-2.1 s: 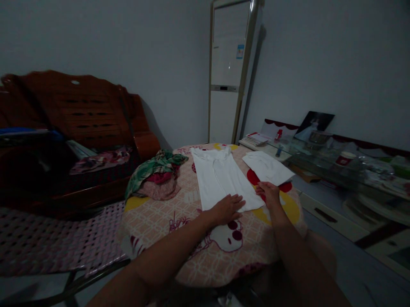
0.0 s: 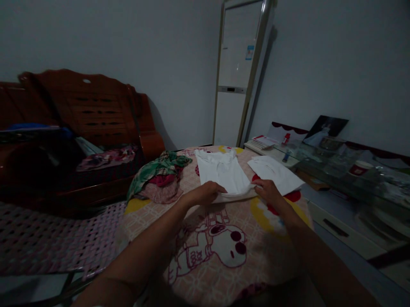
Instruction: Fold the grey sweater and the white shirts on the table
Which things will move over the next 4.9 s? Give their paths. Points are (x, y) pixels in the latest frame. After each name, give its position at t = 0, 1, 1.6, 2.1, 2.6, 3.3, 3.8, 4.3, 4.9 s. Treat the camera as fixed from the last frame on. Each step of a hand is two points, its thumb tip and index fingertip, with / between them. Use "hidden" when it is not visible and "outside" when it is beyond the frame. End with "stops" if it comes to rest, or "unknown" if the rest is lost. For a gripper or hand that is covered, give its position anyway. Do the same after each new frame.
white T-shirt: (223, 175) (219, 170) (225, 187) (228, 197) (228, 200) stops
left hand: (213, 196)/(227, 195) (210, 190)/(214, 187) (213, 201)/(215, 201) (223, 176)/(225, 172) (224, 177)/(227, 174) (223, 174)/(227, 172) (221, 176)/(228, 176) (220, 176)/(228, 176) (205, 160)/(208, 158)
right hand: (256, 188)/(248, 185) (242, 186)/(238, 186) (240, 196)/(243, 200) (245, 160)/(243, 160) (239, 165)/(239, 166) (242, 169)/(241, 172) (236, 174)/(234, 176) unknown

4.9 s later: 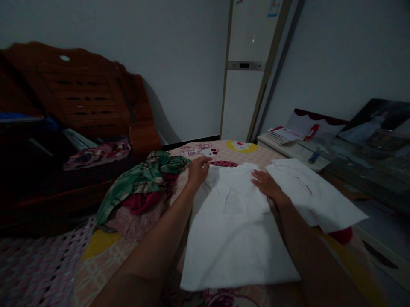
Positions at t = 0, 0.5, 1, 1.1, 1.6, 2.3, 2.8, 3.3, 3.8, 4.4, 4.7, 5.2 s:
left hand: (207, 166)/(212, 161) (201, 168)/(201, 169) (201, 169)/(204, 172) (203, 169)/(203, 172) (203, 176)/(200, 172) (210, 166)/(207, 164) (225, 179)/(231, 176) (228, 182)/(237, 177) (196, 168)/(194, 163) (197, 169)/(203, 165) stops
right hand: (253, 181)/(249, 176) (250, 178)/(245, 175) (232, 192)/(225, 192) (231, 192)/(226, 192) (232, 191)/(227, 191) (231, 194)/(227, 193) (231, 199)/(228, 199) (230, 195)/(226, 195) (238, 181)/(233, 177) (235, 183)/(230, 180) (237, 181)/(232, 177) (236, 186)/(233, 179)

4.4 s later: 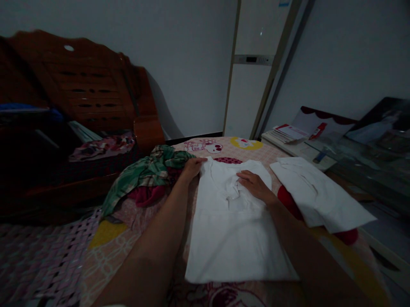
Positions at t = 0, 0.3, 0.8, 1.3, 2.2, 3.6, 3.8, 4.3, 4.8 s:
left hand: (200, 165)/(207, 161) (203, 167)/(208, 160) (202, 167)/(205, 158) (226, 179)/(232, 175) (226, 179)/(232, 175) (226, 179)/(232, 175) (226, 179)/(233, 175) (234, 186)/(237, 176) (237, 196)/(240, 177)
right hand: (239, 180)/(234, 176) (240, 178)/(236, 174) (240, 182)/(236, 175) (241, 180)/(240, 185) (237, 197)/(242, 201) (239, 202)/(234, 198) (237, 198)/(236, 198) (236, 202)/(236, 205) (251, 174)/(250, 178)

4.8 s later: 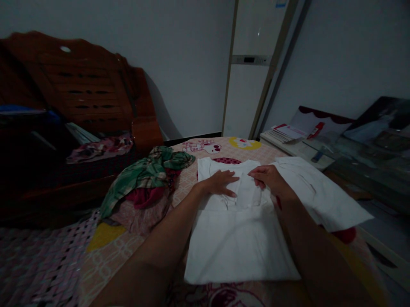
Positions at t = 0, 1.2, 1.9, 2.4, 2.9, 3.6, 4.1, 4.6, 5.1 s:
left hand: (236, 196)/(239, 178) (241, 190)/(244, 184) (247, 200)/(253, 185) (245, 186)/(243, 167) (243, 182)/(245, 180) (248, 200)/(254, 193) (249, 195)/(251, 191) (234, 174)/(233, 171) unknown
right hand: (249, 174)/(249, 178) (261, 184)/(272, 189) (259, 173)/(263, 176) (267, 164)/(264, 162) (265, 170)/(259, 167) (262, 171)/(255, 168) (260, 176)/(255, 176) (259, 164)/(255, 163) (260, 169)/(257, 165)

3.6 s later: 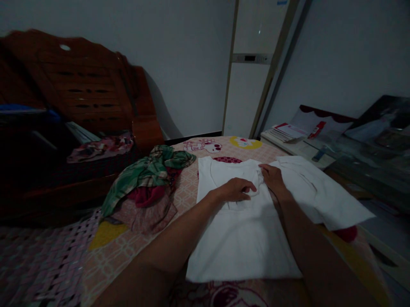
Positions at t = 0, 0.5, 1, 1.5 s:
left hand: (249, 199)/(255, 192) (250, 194)/(252, 190) (235, 173)/(234, 170) unknown
right hand: (263, 170)/(256, 167) (261, 175)/(256, 175) (260, 163)/(256, 162) (261, 168)/(258, 164)

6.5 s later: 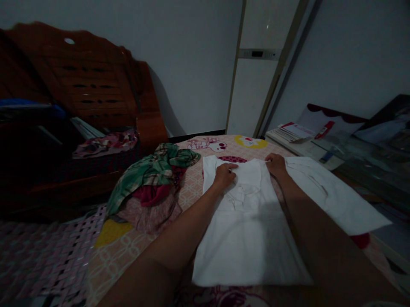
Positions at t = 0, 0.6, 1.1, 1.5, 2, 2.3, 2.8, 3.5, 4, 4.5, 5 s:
left hand: (231, 175)/(237, 166) (231, 176)/(238, 167) (234, 174)/(241, 166) (232, 172)/(237, 172) (230, 174)/(235, 174) (229, 175)/(234, 174) (229, 174)/(235, 173) (228, 173)/(234, 171) (228, 172)/(233, 171) (251, 189)/(255, 181) (253, 201)/(257, 185)
right hand: (269, 164)/(264, 162) (271, 168)/(264, 164) (269, 164)/(265, 163) (263, 163)/(261, 163) (272, 166)/(267, 164) (246, 193)/(246, 193) (251, 190)/(246, 188) (249, 191)/(248, 191) (250, 199)/(247, 201) unknown

